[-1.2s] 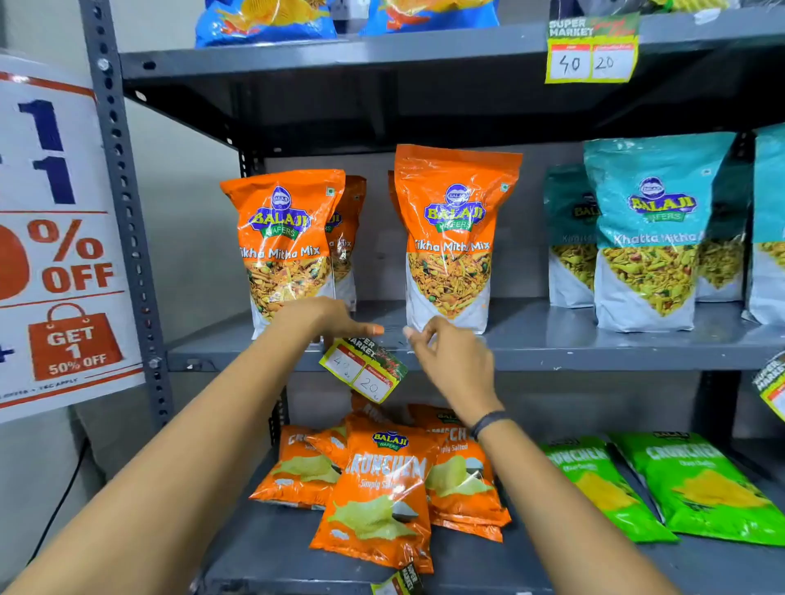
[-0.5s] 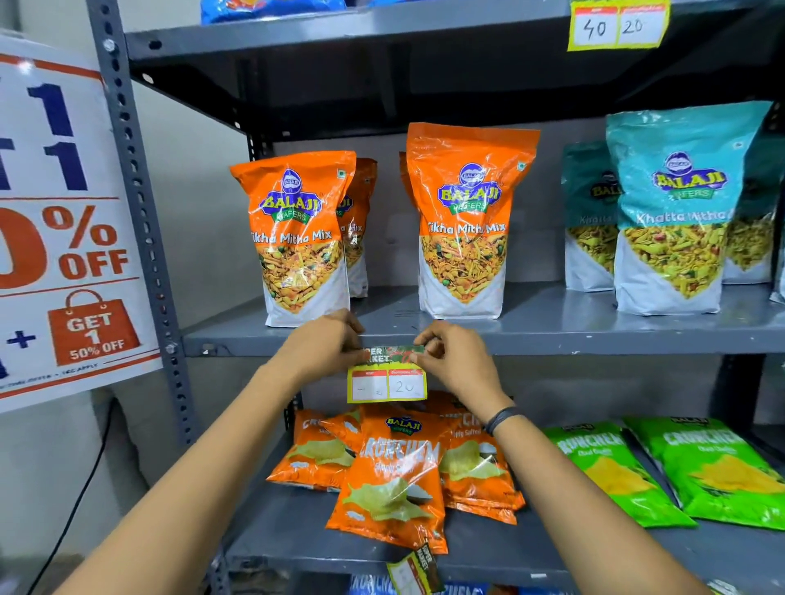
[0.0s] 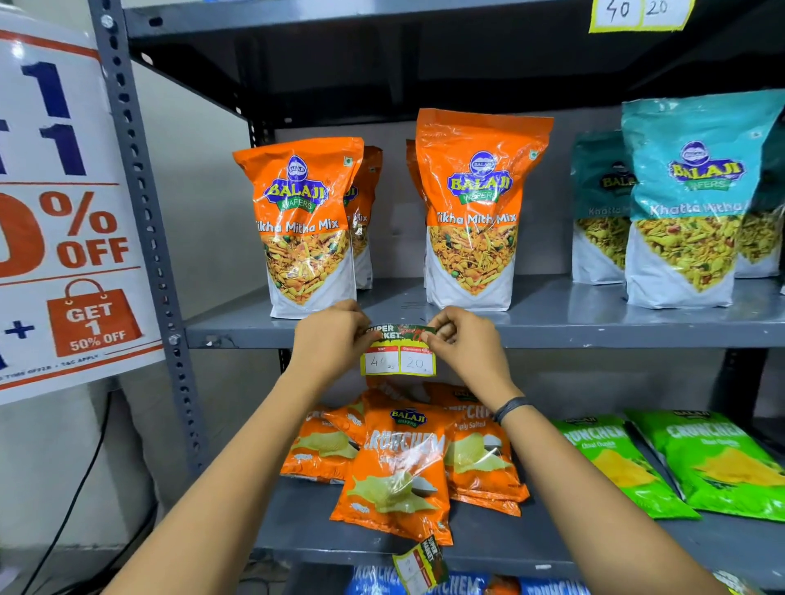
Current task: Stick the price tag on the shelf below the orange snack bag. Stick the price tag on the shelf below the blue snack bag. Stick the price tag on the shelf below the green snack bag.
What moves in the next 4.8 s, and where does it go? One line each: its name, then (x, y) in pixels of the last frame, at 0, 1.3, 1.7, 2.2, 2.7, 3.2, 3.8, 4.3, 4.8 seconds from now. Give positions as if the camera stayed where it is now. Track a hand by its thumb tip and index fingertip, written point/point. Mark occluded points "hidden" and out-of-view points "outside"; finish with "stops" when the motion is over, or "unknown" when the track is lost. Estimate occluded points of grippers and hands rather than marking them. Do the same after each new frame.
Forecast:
yellow-bordered price tag: (734, 584) (734, 584) (734, 584) (734, 584) (734, 584) (734, 584) outside outside outside
left hand: (381, 326)/(366, 327) outside outside outside/(757, 354) outside/(782, 339) (726, 494)/(695, 512) (723, 571)/(705, 570) outside (718, 573)/(689, 585)
right hand: (423, 334)/(433, 332) outside outside outside outside outside (743, 589)/outside outside (760, 581)/(783, 593)

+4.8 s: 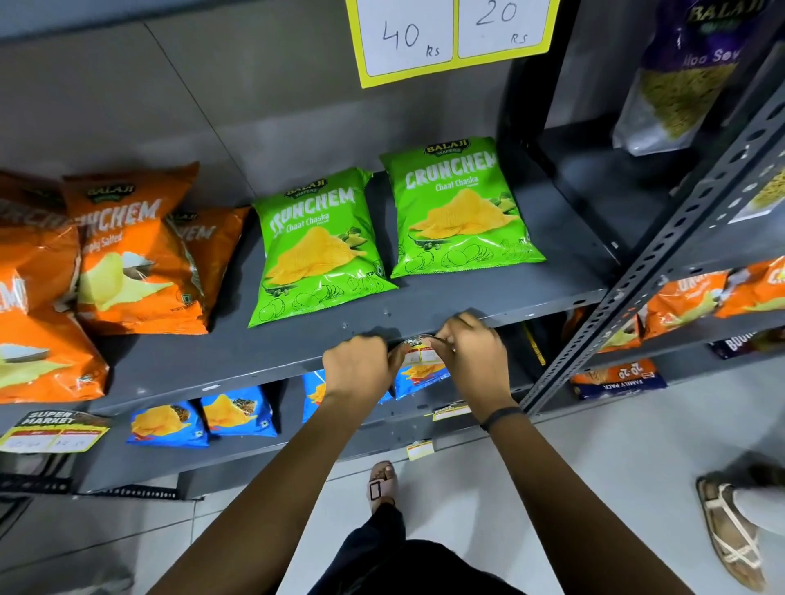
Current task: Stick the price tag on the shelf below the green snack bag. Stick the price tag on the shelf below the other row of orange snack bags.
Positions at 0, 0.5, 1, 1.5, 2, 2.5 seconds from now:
yellow-bordered price tag: (53, 432) (53, 432) (53, 432) (61, 445) (57, 443) (38, 441)
left hand: (399, 340)/(375, 354) (364, 347)/(340, 361) outside (37, 417)/(38, 423) (41, 440)/(18, 456) (27, 438)/(2, 437)
right hand: (432, 340)/(446, 347) (397, 364)/(414, 359) (108, 443)/(129, 447) (106, 432)/(108, 442) (97, 422)/(112, 426) (68, 417)/(96, 417)

